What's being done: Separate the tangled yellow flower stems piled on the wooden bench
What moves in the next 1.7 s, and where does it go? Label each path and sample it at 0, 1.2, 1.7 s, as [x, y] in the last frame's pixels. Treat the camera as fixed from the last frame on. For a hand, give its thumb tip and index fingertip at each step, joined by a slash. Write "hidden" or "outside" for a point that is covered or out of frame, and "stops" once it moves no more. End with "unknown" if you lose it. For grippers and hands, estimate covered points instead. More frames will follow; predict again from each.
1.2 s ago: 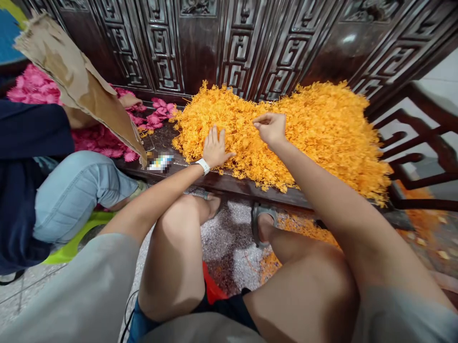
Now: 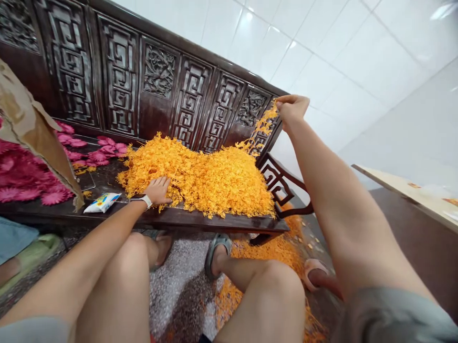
clump of yellow flower stems: [264, 125] [231, 165] hidden
left hand: [172, 198]/[171, 179] [228, 160]/[225, 167] [227, 163]/[217, 172]
right hand: [278, 102]/[276, 100] [242, 157]/[232, 161] [234, 159]/[231, 168]

